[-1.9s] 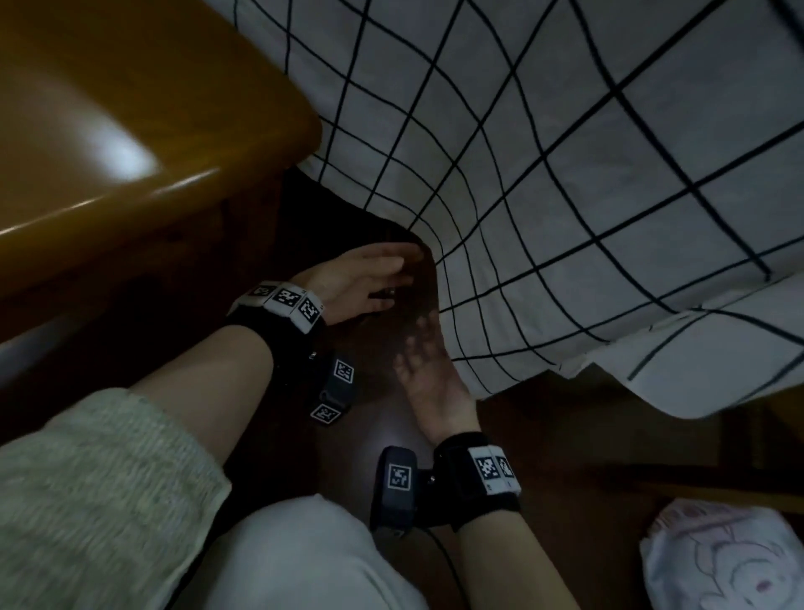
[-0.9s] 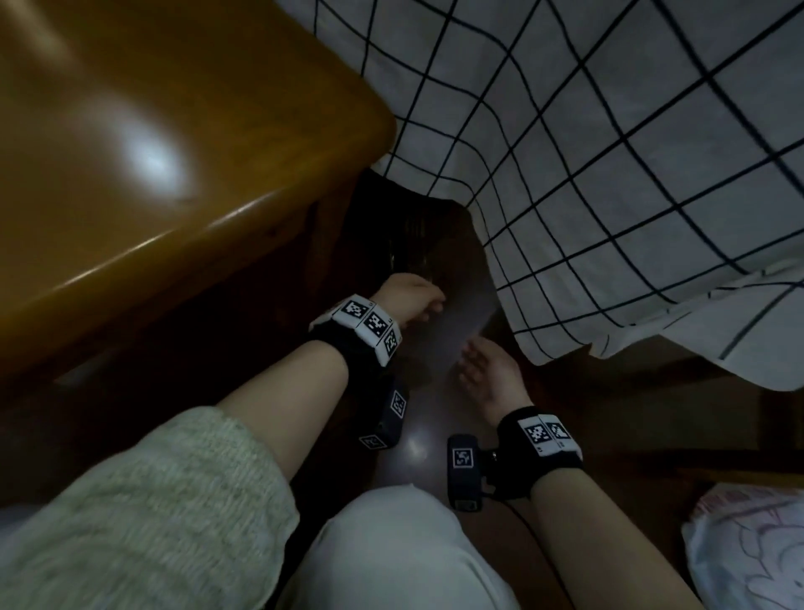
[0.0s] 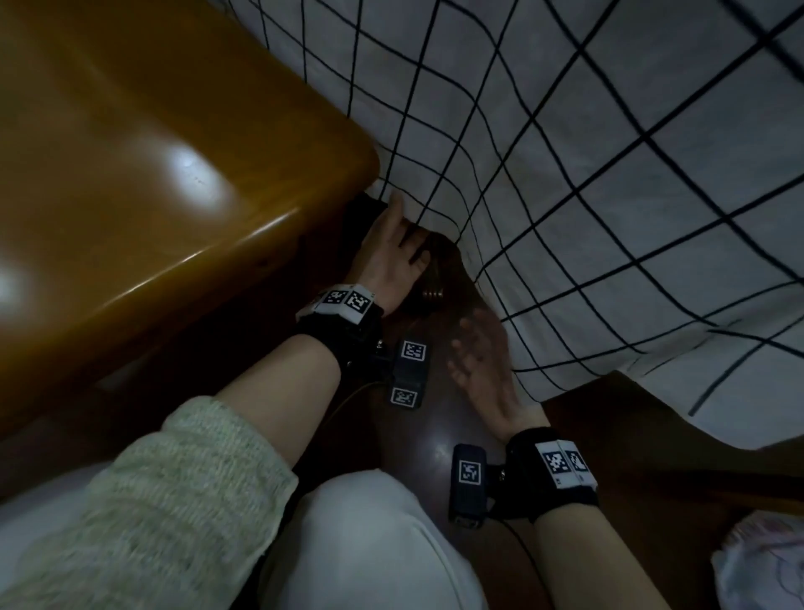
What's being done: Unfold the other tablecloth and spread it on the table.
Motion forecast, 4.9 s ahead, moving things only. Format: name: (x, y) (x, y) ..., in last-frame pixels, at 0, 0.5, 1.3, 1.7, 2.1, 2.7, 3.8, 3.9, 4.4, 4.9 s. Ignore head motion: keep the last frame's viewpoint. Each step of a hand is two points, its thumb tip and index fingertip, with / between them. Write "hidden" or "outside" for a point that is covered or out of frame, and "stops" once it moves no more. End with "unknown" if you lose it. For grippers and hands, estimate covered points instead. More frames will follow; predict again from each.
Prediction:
white grid-pattern tablecloth: (603, 176) outside stops
left hand: (398, 194)/(401, 201) (417, 309)/(418, 317) unknown
right hand: (470, 344)/(470, 312) (464, 408)/(459, 411) unknown

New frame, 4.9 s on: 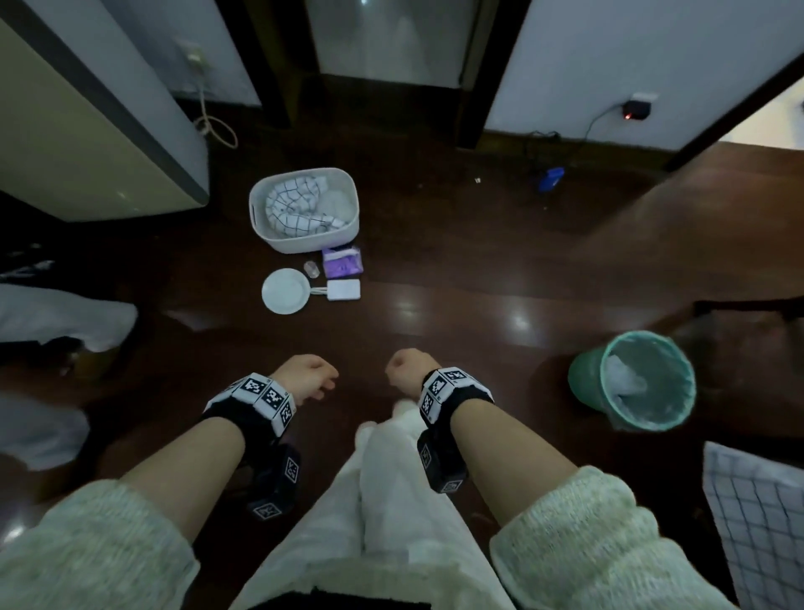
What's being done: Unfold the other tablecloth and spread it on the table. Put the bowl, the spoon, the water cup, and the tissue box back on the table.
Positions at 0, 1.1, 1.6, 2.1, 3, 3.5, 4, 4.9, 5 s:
shallow white bowl: (285, 291) (285, 291) (285, 291) (287, 294) (251, 250) (300, 201) (488, 319) outside outside
spoon in a white holder: (340, 289) (340, 289) (340, 289) (335, 289) (338, 260) (400, 246) (570, 437) outside outside
left hand: (334, 366)/(341, 373) (233, 250)/(235, 254) (265, 272)/(264, 273) (275, 287)/(267, 283) (228, 246)/(228, 245) (275, 184)/(280, 185) (479, 279)/(476, 276) outside outside
right hand: (392, 369)/(386, 374) (314, 266)/(314, 274) (331, 289)/(333, 278) (340, 302)/(335, 278) (332, 278)/(351, 254) (373, 261)/(428, 246) (536, 415)/(580, 438) outside outside

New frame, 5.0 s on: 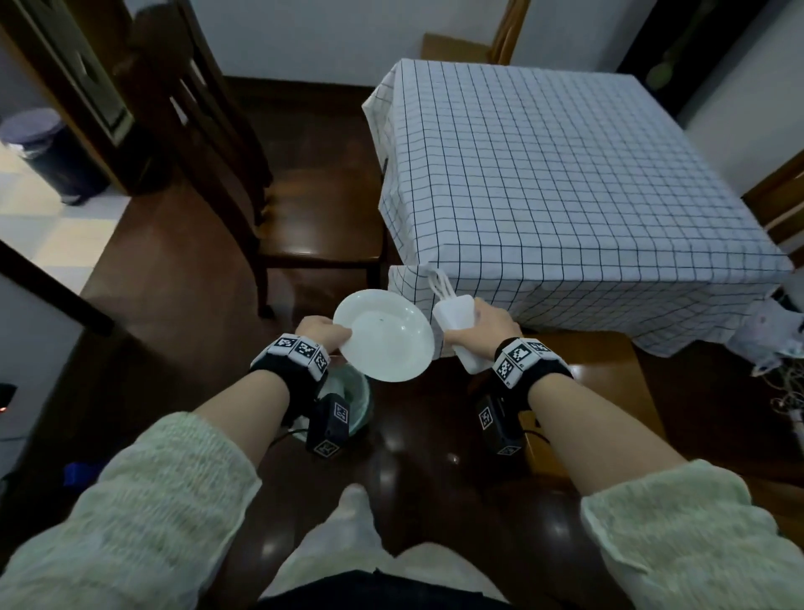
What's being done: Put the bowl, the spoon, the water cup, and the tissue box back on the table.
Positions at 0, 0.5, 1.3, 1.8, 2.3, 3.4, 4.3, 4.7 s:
shallow white bowl: (384, 335) (433, 233) (497, 148) (528, 134) (527, 131) (524, 139) (524, 139) hidden
spoon in a white holder: (459, 322) (485, 233) (549, 160) (578, 150) (576, 150) (575, 160) (575, 160) hidden
left hand: (349, 335)/(346, 334) (404, 234)/(401, 232) (473, 152)/(472, 153) (507, 141)/(505, 140) (512, 140)/(509, 145) (463, 161)/(463, 170) (351, 321)/(359, 328) (274, 452)/(282, 453)
right hand: (441, 336)/(466, 313) (468, 243)/(488, 228) (541, 169)/(553, 160) (567, 158)/(582, 152) (565, 161)/(583, 152) (543, 148)/(541, 144) (410, 269)/(411, 278) (321, 372)/(326, 375)

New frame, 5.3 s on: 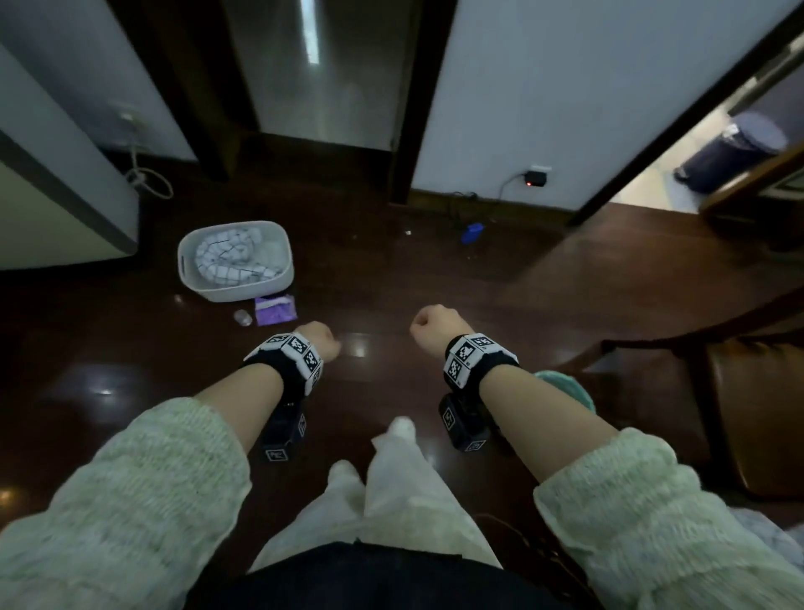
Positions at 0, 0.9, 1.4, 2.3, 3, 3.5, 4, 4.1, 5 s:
small clear cup: (242, 317) (242, 317) (242, 317) (242, 317) (239, 314) (224, 274) (306, 255) (327, 269) (633, 500)
purple tissue pack: (275, 309) (275, 309) (275, 309) (268, 310) (293, 319) (296, 301) (336, 351) (357, 373) (628, 607)
left hand: (338, 342)/(330, 353) (202, 228)/(205, 235) (158, 253)/(153, 262) (229, 326)/(234, 305) (241, 322)/(244, 314) (228, 282)/(217, 283) (290, 264)/(309, 258) (312, 277)/(331, 270) (600, 495)/(618, 486)
right hand: (415, 326)/(410, 329) (279, 205)/(284, 215) (254, 241)/(254, 250) (276, 319)/(270, 296) (300, 316)/(297, 306) (308, 302)/(311, 293) (333, 364)/(351, 360) (354, 386)/(371, 385) outside

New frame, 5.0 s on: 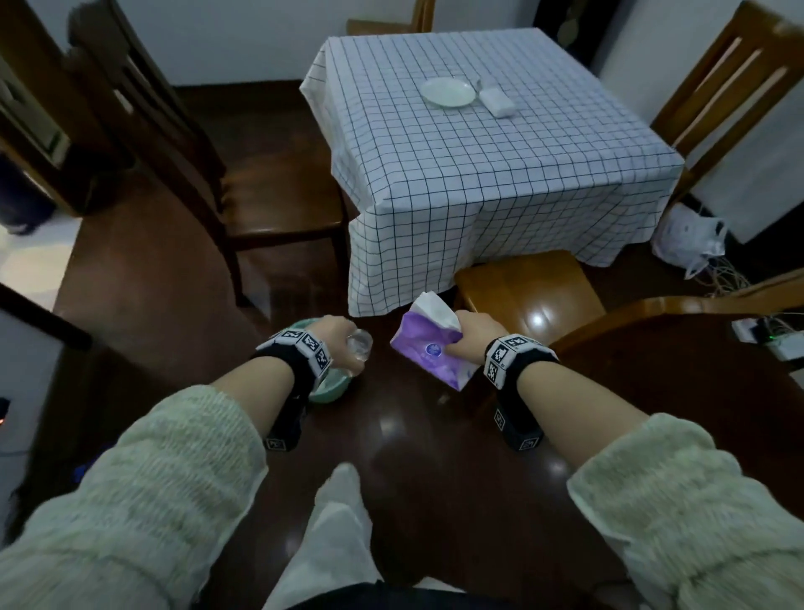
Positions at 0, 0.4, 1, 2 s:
small clear cup: (358, 345) (368, 211) (443, 101) (480, 22)
purple tissue pack: (431, 341) (430, 238) (479, 128) (509, 53)
left hand: (360, 369)/(351, 352) (371, 249)/(362, 237) (438, 145)/(430, 142) (478, 58)/(472, 56)
right hand: (445, 348)/(452, 333) (443, 247)/(447, 240) (491, 139)/(491, 138) (519, 62)/(524, 61)

